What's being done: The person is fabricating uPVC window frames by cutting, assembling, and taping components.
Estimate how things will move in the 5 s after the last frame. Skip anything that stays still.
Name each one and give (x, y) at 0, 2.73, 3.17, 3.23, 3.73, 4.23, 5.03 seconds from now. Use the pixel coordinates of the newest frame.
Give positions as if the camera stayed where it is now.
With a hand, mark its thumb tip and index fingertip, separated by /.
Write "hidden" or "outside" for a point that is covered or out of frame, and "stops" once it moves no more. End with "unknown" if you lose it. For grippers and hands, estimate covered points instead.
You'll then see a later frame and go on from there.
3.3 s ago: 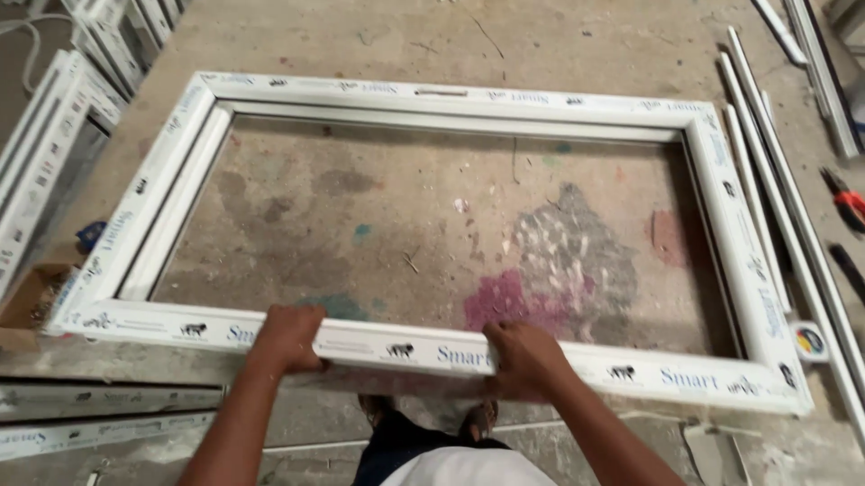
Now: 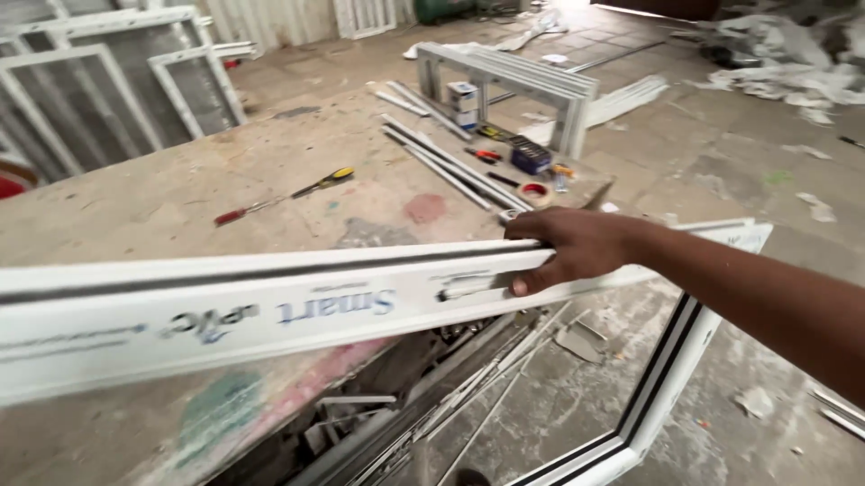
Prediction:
white uPVC window frame: (392, 385) (718, 100) (655, 131) (647, 137) (609, 75) (603, 85) (600, 92)

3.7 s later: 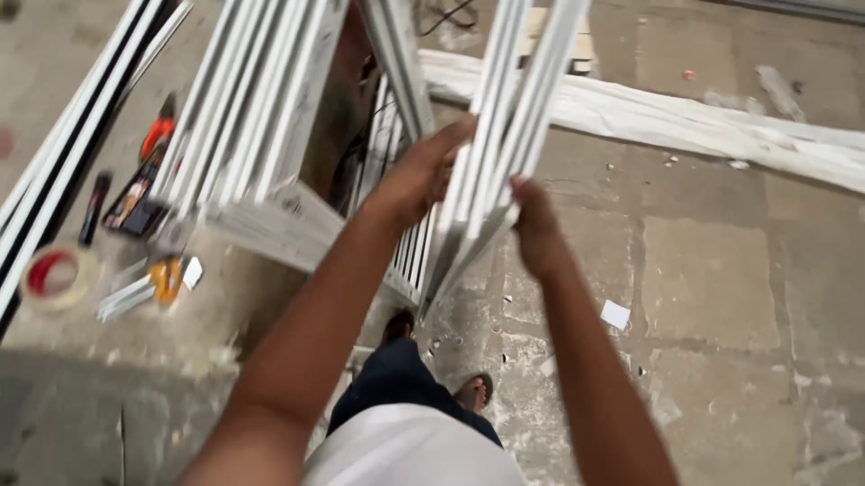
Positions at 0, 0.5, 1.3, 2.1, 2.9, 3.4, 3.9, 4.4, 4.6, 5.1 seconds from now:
white uPVC window frame: (493, 149) (481, 160) (466, 173) (434, 148) (427, 129) (406, 105) (390, 97) (381, 102) (379, 94) (360, 230)
left hand: (472, 125)/(492, 149) (467, 127)/(482, 147) (443, 110)/(458, 133) (406, 102)/(422, 113) (420, 93)/(432, 115) (372, 89)/(390, 105) (357, 126)/(334, 106) (321, 149)/(283, 109) (327, 165)/(282, 110) (182, 217)/(142, 175)
right hand: (518, 191)/(490, 197) (492, 197)/(477, 196) (489, 185)/(464, 190) (460, 209)/(447, 213) (445, 140)/(420, 138) (398, 154)/(394, 151) (380, 176)/(374, 180) (361, 213)/(364, 208) (361, 219)/(366, 218) unknown

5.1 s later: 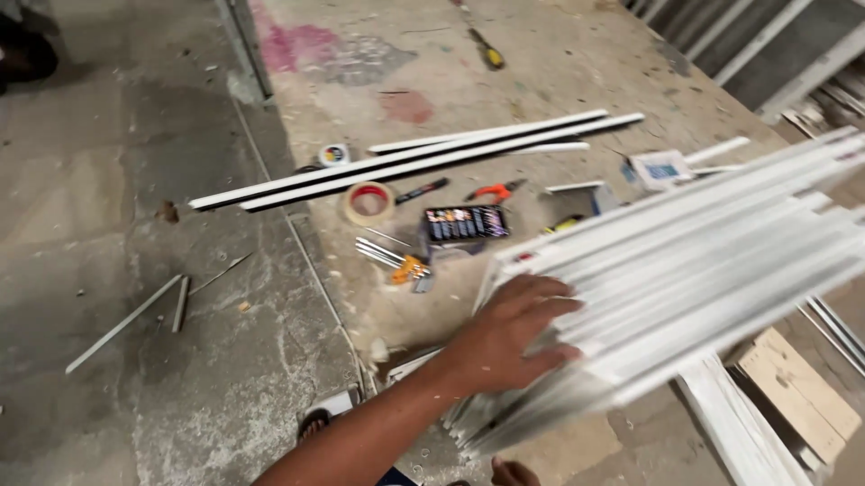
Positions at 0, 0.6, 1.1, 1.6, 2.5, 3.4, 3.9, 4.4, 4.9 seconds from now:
pair of long white beading strips: (419, 162) (435, 152) (386, 137) (461, 87) outside outside outside outside outside
short white beading strip: (534, 151) (534, 151) (534, 151) (534, 151) (534, 151) (534, 151) (534, 151) (519, 151) (488, 87)
left hand: (567, 354)/(568, 303) (269, 211)/(259, 190) (259, 157)/(264, 162) (307, 105)/(309, 88) outside outside outside outside outside

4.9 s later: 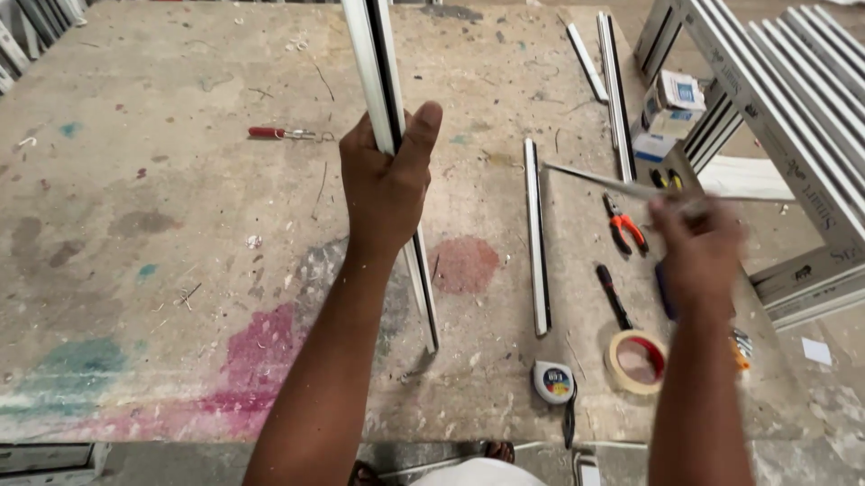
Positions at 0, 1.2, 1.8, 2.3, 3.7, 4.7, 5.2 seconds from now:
pair of long white beading strips: (387, 121) (500, 117) (475, 93) (483, 98) (369, 112) (169, 350) (350, 379)
short white beading strip: (537, 236) (515, 221) (543, 144) (513, 212) (429, 213) (355, 299) (445, 323)
short white beading strip: (629, 189) (521, 214) (556, 135) (525, 211) (436, 212) (355, 300) (446, 320)
left hand: (432, 107)/(411, 157) (532, 135)/(508, 157) (512, 143)/(486, 172) (523, 167)/(491, 191) (465, 240)/(439, 161) (317, 311)/(288, 297) (410, 351)/(389, 335)
right hand: (651, 207)/(664, 203) (505, 247)/(533, 240) (497, 230)/(503, 234) (473, 259)/(484, 268) (453, 261)/(406, 219) (427, 329)/(423, 305) (480, 329)/(467, 305)

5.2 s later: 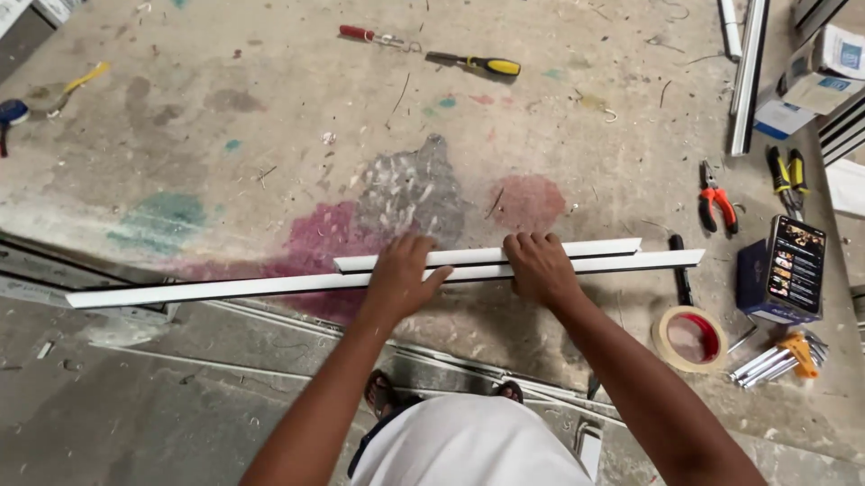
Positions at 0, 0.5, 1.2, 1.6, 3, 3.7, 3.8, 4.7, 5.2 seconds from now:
pair of long white beading strips: (385, 279) (369, 291) (382, 296) (377, 297) (487, 309) (479, 292) (477, 294) (471, 311) (462, 320)
short white beading strip: (487, 257) (475, 258) (457, 268) (454, 269) (478, 297) (464, 288) (462, 290) (464, 294) (479, 274)
short white beading strip: (489, 252) (478, 254) (460, 264) (458, 265) (482, 298) (467, 289) (465, 291) (467, 295) (482, 275)
masking tape roll: (691, 337) (691, 337) (691, 337) (691, 337) (693, 325) (616, 282) (607, 288) (555, 303) (540, 318)
left hand: (448, 268)/(432, 249) (464, 262)/(446, 263) (435, 311)/(422, 271) (432, 308)/(424, 275) (463, 351)/(458, 344) (458, 354)/(452, 345) (458, 351)/(452, 343) (460, 354)/(455, 345) (477, 327)/(469, 322)
right hand: (519, 272)/(514, 245) (503, 259)/(501, 239) (512, 267)/(505, 250) (514, 266)/(510, 254) (649, 348)/(669, 332) (589, 348)/(604, 308) (583, 351)/(596, 311) (550, 347)/(549, 330) (533, 356)/(533, 332)

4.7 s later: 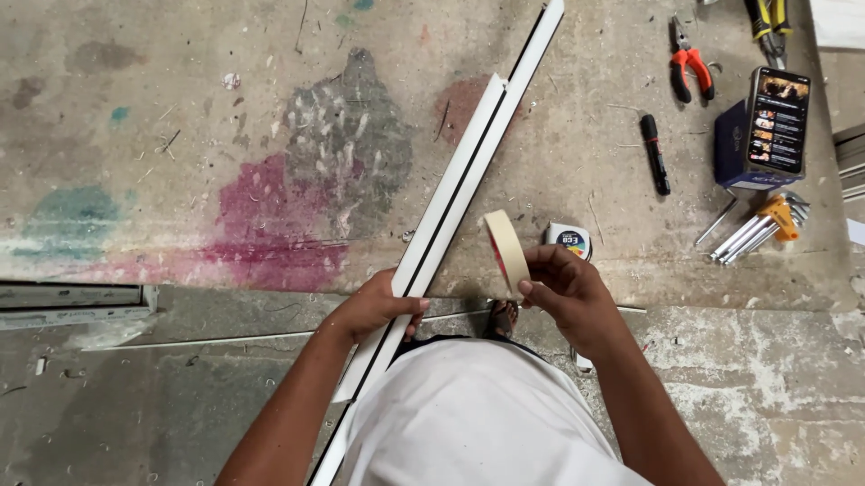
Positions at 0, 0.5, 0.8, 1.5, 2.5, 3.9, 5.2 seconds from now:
pair of long white beading strips: (432, 257) (422, 272) (464, 252) (469, 236) (474, 228) (476, 232) (484, 227)
short white beading strip: (420, 240) (431, 216) (476, 213) (479, 188) (485, 196) (489, 198) (495, 196)
short white beading strip: (424, 240) (434, 216) (479, 213) (483, 188) (488, 195) (493, 198) (499, 196)
masking tape roll: (507, 254) (497, 267) (500, 255) (493, 248) (487, 263) (494, 266) (495, 264)
left hand: (428, 307)/(422, 297) (439, 277)/(431, 272) (481, 262)/(484, 232) (484, 240)/(482, 230) (486, 247)/(479, 237) (486, 253)/(479, 235) (487, 253)/(479, 228)
right hand: (521, 284)/(519, 263) (507, 293)/(505, 265) (512, 264)/(501, 264) (498, 281)/(494, 267) (500, 297)/(496, 278) (514, 290)/(525, 266) (523, 288)/(519, 265)

